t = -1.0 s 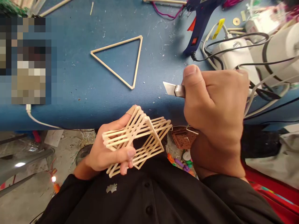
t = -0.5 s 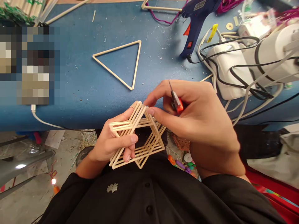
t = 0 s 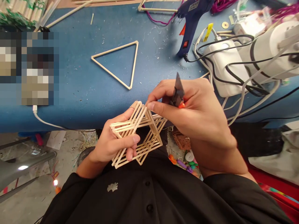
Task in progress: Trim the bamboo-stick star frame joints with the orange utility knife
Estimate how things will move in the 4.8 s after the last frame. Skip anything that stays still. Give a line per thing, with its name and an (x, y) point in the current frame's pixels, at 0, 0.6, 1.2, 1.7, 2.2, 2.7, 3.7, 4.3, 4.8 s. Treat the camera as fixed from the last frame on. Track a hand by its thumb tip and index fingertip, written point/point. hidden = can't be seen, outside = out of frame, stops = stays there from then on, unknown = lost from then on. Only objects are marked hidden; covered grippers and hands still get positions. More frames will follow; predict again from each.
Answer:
bamboo-stick star frame: (137, 134) (139, 133) (143, 143) (147, 146) (148, 148) (148, 149) (144, 147) (143, 145) (145, 143)
orange utility knife: (179, 93) (169, 97) (185, 89) (173, 128) (170, 125) (170, 127) (170, 122) (181, 115) (188, 113)
left hand: (143, 138)/(132, 104) (144, 138)/(135, 103) (136, 144)/(144, 107) (135, 146)/(154, 112) (138, 147)/(156, 116) (140, 149)/(157, 118) (141, 146)/(154, 118) (142, 145)/(152, 115) (152, 141)/(152, 111)
right hand: (152, 101)/(154, 112) (150, 101)/(153, 109) (169, 95)/(185, 100) (166, 106)/(189, 125) (167, 104)/(193, 119) (168, 106)/(191, 119) (168, 102)/(191, 116) (177, 98)/(194, 116) (167, 113)/(161, 118)

